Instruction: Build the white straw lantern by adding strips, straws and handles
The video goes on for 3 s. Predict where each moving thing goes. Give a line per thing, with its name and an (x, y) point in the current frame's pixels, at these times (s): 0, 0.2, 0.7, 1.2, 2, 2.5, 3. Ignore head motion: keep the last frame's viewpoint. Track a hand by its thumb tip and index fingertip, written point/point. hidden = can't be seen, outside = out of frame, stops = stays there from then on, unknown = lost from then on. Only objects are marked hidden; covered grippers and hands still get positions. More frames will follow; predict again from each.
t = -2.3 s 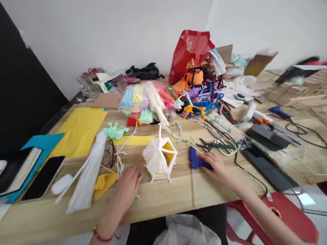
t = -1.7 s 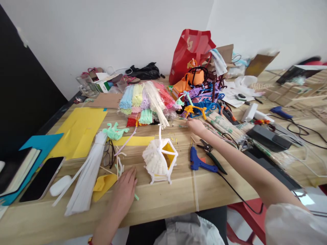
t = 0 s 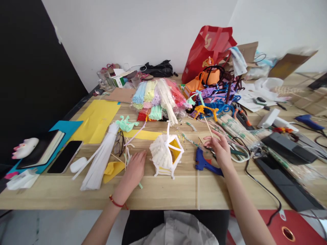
thin wooden stick: (209, 129) (210, 128) (211, 130) (209, 130) (208, 132) (193, 148) (189, 166)
left hand: (140, 162)/(148, 155) (134, 173)/(144, 163) (136, 162)/(143, 153) (140, 166)/(148, 156) (138, 175)/(147, 163) (140, 161)/(147, 153) (142, 158)/(150, 150)
right hand: (214, 139)/(211, 131) (214, 139)/(212, 132) (214, 139)/(212, 133) (214, 140)/(211, 133) (212, 139)/(210, 133) (201, 160)/(195, 156) (192, 174)/(186, 172)

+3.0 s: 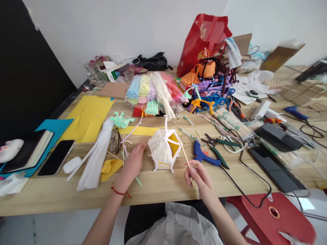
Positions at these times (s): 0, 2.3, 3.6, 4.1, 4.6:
thin wooden stick: (187, 160) (181, 159) (171, 157) stops
left hand: (139, 155)/(147, 146) (147, 153)/(152, 144) (147, 153)/(153, 144) unknown
right hand: (191, 167)/(185, 166) (182, 166)/(180, 165) (173, 166)/(171, 157) (174, 164)/(171, 158) (176, 164)/(173, 158)

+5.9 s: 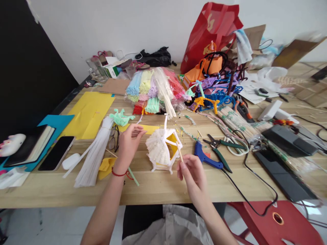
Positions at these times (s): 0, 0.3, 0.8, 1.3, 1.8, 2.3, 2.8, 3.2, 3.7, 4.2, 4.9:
white straw lantern: (163, 148) (163, 148) (163, 148) (162, 148) (160, 150) (155, 150) (153, 150) (153, 151) (153, 150) (154, 150) (160, 149)
thin wooden stick: (181, 156) (177, 156) (173, 158) (156, 171) (165, 169) (157, 160) (155, 160) (152, 166) (153, 164) (154, 162) (175, 170)
left hand: (145, 131)/(142, 130) (143, 131)/(142, 128) (142, 135)/(143, 133) (146, 147)/(149, 135) (158, 184)/(159, 194) (155, 174)/(158, 180) (154, 172)/(156, 177) (154, 172)/(152, 172) (154, 170)/(152, 169) (154, 169)/(150, 169) (168, 179)/(168, 189)
right hand: (183, 164)/(181, 161) (180, 164)/(180, 162) (176, 164)/(176, 152) (155, 175)/(159, 168) (161, 176)/(164, 173) (158, 152)/(163, 147) (154, 151)/(164, 145) (154, 151)/(164, 146) (154, 151)/(164, 146) (154, 150)/(163, 146) (218, 154)/(222, 140)

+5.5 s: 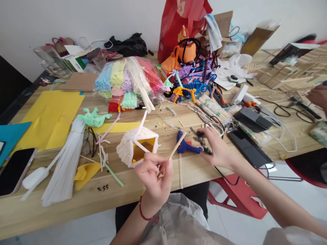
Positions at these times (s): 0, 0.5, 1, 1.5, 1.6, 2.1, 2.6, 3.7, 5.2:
thin wooden stick: (173, 151) (187, 150) (188, 151) (168, 157) (166, 160) (169, 160) (170, 162) (168, 164) (155, 172)
green-handled cutting pliers: (201, 141) (186, 160) (187, 160) (183, 157) (189, 149) (191, 145) (190, 150) (185, 155) (178, 153)
left hand: (168, 162)/(158, 169) (177, 161)/(167, 166) (177, 162)/(167, 166) (174, 154)/(165, 158) (171, 154)/(164, 158) (169, 159)/(167, 162) (170, 160)/(170, 164) (169, 163)/(168, 166) (153, 176)/(153, 178)
right hand: (203, 149)/(197, 133) (193, 168)/(181, 150) (194, 169)/(182, 152) (191, 167)/(184, 157) (192, 161)/(185, 150) (191, 154)/(185, 145) (191, 159)/(183, 150) (188, 163)/(180, 148) (181, 162)/(177, 144)

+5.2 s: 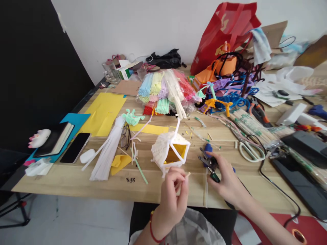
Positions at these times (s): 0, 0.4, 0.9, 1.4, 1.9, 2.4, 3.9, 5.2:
white straw lantern: (171, 150) (171, 150) (171, 150) (166, 147) (166, 149) (166, 148) (170, 150) (167, 144)
thin wooden stick: (185, 178) (161, 163) (160, 167) (164, 158) (164, 161) (163, 161) (171, 150) (191, 157)
green-handled cutting pliers: (211, 165) (233, 150) (228, 149) (228, 149) (228, 149) (228, 149) (228, 149) (233, 150)
left hand: (183, 181)/(184, 183) (154, 172)/(162, 161) (160, 173)/(153, 165) (164, 167)/(159, 163) (164, 169)/(157, 165) (164, 166)/(159, 167) (162, 161)/(161, 173) (188, 162)/(191, 164)
right hand: (209, 176)/(207, 155) (224, 151)/(235, 139) (221, 142)/(225, 134) (166, 151)/(171, 137) (164, 150)/(172, 139) (163, 150)/(171, 139) (169, 153)/(171, 139) (232, 161)/(241, 148)

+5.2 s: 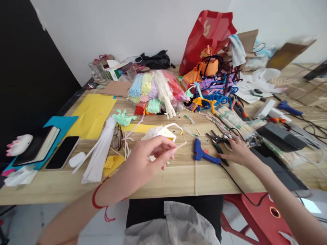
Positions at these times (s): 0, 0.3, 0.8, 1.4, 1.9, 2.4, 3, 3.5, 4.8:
white straw lantern: (159, 139) (159, 139) (159, 139) (159, 139) (159, 139) (159, 139) (159, 139) (154, 145) (156, 141)
thin wooden stick: (178, 148) (184, 149) (188, 147) (190, 143) (189, 153) (169, 164) (156, 163) (160, 145) (155, 148)
green-handled cutting pliers: (219, 143) (226, 136) (200, 151) (202, 150) (211, 157) (220, 145) (208, 146) stops
left hand: (175, 152)/(178, 154) (178, 153)/(183, 151) (186, 148)/(189, 150) (187, 148)/(192, 146) (186, 154)/(191, 153) (168, 167)/(169, 166) (157, 166)/(159, 157) (161, 161)/(149, 147) (159, 156)/(152, 149)
right hand: (219, 153)/(226, 140) (225, 147)/(227, 135) (203, 166)/(195, 143) (204, 167)/(195, 149) (210, 169)/(205, 160) (217, 148)/(223, 139) (157, 171)/(157, 166) (157, 145)/(163, 143) (154, 144)/(166, 138)

